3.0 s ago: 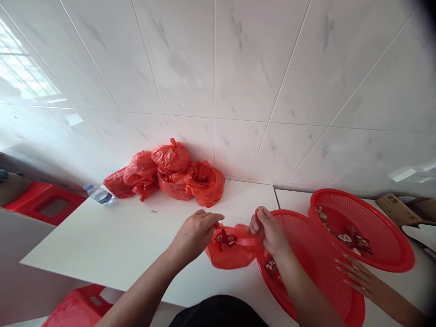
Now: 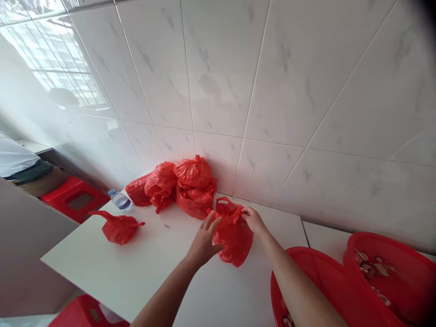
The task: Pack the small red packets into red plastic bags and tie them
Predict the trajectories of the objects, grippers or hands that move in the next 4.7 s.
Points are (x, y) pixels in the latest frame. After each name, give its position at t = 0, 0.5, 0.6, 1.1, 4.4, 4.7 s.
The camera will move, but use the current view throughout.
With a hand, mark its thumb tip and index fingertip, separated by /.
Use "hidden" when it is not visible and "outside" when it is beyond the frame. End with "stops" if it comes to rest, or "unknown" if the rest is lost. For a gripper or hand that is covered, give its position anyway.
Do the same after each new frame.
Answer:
red plastic bag: hidden (263, 224) (277, 228) (257, 254) (239, 255) (240, 257)
red bag stuffed with spare bags: (232, 233) (239, 209) (243, 211) (234, 207) stops
handful of small red packets: (287, 319) (287, 319) (287, 319) (287, 319) hidden (288, 289)
left hand: (220, 250)/(221, 223) (225, 223)/(229, 220) (223, 215)/(227, 214) (248, 243)/(256, 227) (221, 247)/(217, 240) (220, 249)/(217, 240)
right hand: (240, 213)/(239, 214) (288, 227)/(288, 227) (300, 236)/(299, 236) (266, 254)/(268, 260) unknown

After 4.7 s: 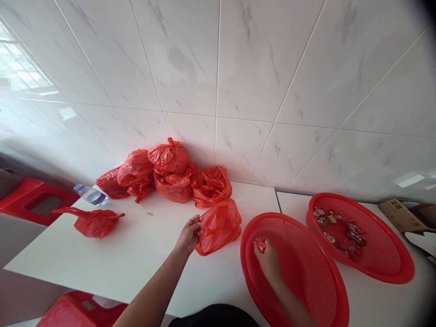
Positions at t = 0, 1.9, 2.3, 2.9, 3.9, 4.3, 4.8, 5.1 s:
red plastic bag: (219, 227) (233, 227) (235, 227) (238, 225) (233, 226) (224, 227) (215, 228) (228, 232)
red plastic mesh basket: (295, 272) hidden hidden (426, 279) (387, 245) stops
red plastic mesh basket: (360, 237) (360, 237) (360, 237) (323, 228) (325, 268) stops
handful of small red packets: (260, 244) (231, 222) (232, 222) (235, 221) (229, 224) (221, 225) (211, 230) hidden
left hand: (201, 223)/(198, 217) (213, 231)/(208, 222) (218, 231)/(212, 223) (223, 228)/(218, 220) (214, 227)/(210, 216) (208, 230)/(205, 218) (197, 224)/(201, 208) (204, 217)/(213, 206)

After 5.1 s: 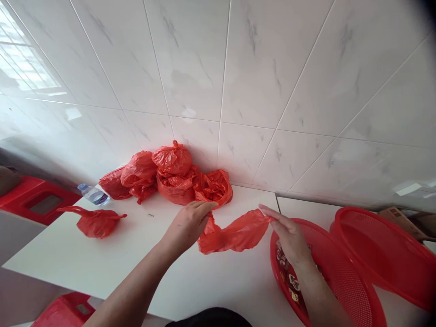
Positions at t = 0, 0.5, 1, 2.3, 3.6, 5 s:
red plastic bag: (234, 233) (245, 277) (247, 271) (233, 270) (143, 223) (143, 223)
red plastic bag: hidden hidden hidden hidden (214, 164) (235, 256)
left hand: (208, 218)/(218, 208) (251, 254)/(254, 244) (241, 241)/(235, 248) (223, 269)/(227, 259) (208, 169)/(206, 165) (212, 264)/(220, 245)
right hand: (269, 221)/(261, 214) (241, 245)/(246, 254) (256, 249)/(237, 246) (235, 240)/(232, 235) (246, 270)/(245, 272) (261, 245)/(259, 247)

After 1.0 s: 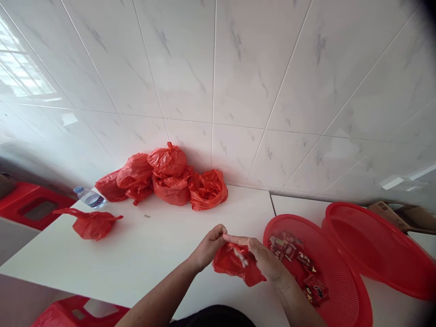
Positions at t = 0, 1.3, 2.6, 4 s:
red plastic bag: (238, 263) (227, 266) (138, 223) (138, 223)
red plastic bag: hidden hidden (207, 164) (227, 250)
left hand: (230, 234)/(225, 241) (216, 264)/(221, 255) (202, 169)/(200, 165) (205, 259)/(213, 241)
right hand: (243, 239)/(227, 239) (228, 235)/(225, 231) (239, 264)/(238, 267) (251, 238)/(250, 241)

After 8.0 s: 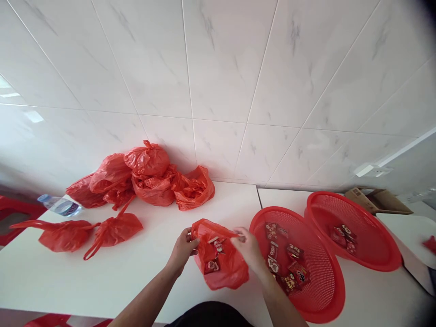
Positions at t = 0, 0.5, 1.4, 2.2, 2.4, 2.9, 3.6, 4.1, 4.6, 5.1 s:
red plastic bag: (220, 256) (218, 256) (213, 246) (216, 223) (219, 224) (220, 221) (217, 224) (221, 227) (151, 215) (142, 221)
handful of small red packets: (214, 254) (213, 255) (205, 247) hidden hidden hidden hidden hidden hidden hidden
left hand: (201, 238)/(199, 231) (200, 239)/(198, 233) (184, 227)/(186, 229) (207, 208)/(211, 207) (215, 213)/(215, 205) (210, 207)/(210, 211) (196, 235)/(198, 238) (211, 235)/(216, 221) (149, 214)/(151, 207) (198, 184)/(199, 182)
right hand: (235, 239)/(234, 230) (276, 244)/(274, 237) (251, 257)/(242, 263) (210, 214)/(211, 211) (213, 213)/(216, 215) (219, 203)/(211, 213) (229, 207)/(224, 205) (253, 219)/(251, 216) (303, 248)/(300, 246) (290, 246)/(288, 243)

